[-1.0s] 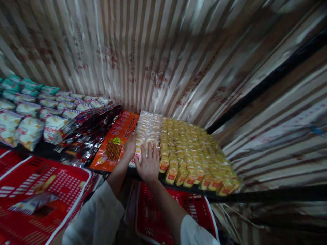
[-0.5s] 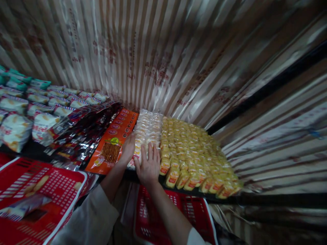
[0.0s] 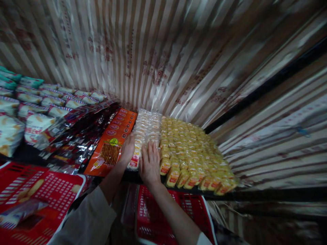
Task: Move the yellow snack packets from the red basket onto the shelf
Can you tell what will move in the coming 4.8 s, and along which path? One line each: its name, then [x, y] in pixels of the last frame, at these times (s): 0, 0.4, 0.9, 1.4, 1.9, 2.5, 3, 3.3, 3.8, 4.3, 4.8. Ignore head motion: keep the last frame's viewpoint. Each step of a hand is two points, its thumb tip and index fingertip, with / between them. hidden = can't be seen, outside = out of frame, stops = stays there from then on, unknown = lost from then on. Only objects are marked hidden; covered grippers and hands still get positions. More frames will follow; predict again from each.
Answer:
left hand: [132, 134]/[136, 133] [134, 135]/[135, 133] [135, 136]/[135, 134] [138, 132]/[139, 132] [140, 134]/[136, 129] [138, 135]/[136, 128] [139, 136]/[136, 129] [144, 140]/[142, 129] [184, 197]/[191, 191] [180, 187]/[184, 188] [140, 127]/[143, 129]
right hand: [142, 158]/[143, 147] [140, 148]/[140, 137] [140, 145]/[140, 134] [140, 144]/[139, 133] [143, 139]/[141, 131] [145, 176]/[140, 169] [145, 184]/[142, 167] [173, 206]/[167, 190] [187, 198]/[184, 184] [190, 196]/[186, 185] [180, 169]/[174, 161]

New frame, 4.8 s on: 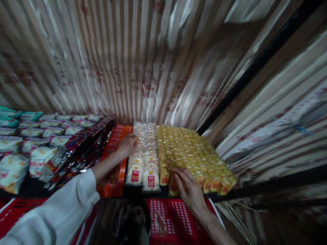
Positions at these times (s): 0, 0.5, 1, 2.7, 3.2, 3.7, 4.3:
left hand: [135, 143]/[138, 143] [132, 140]/[131, 140] [131, 147]/[131, 148] [135, 125]/[137, 124] stops
right hand: [177, 177]/[171, 170] [145, 148]/[142, 147] [142, 146]/[140, 146] [143, 122]/[142, 124] [144, 122]/[142, 123] [142, 126]/[141, 128] [143, 126]/[141, 127]

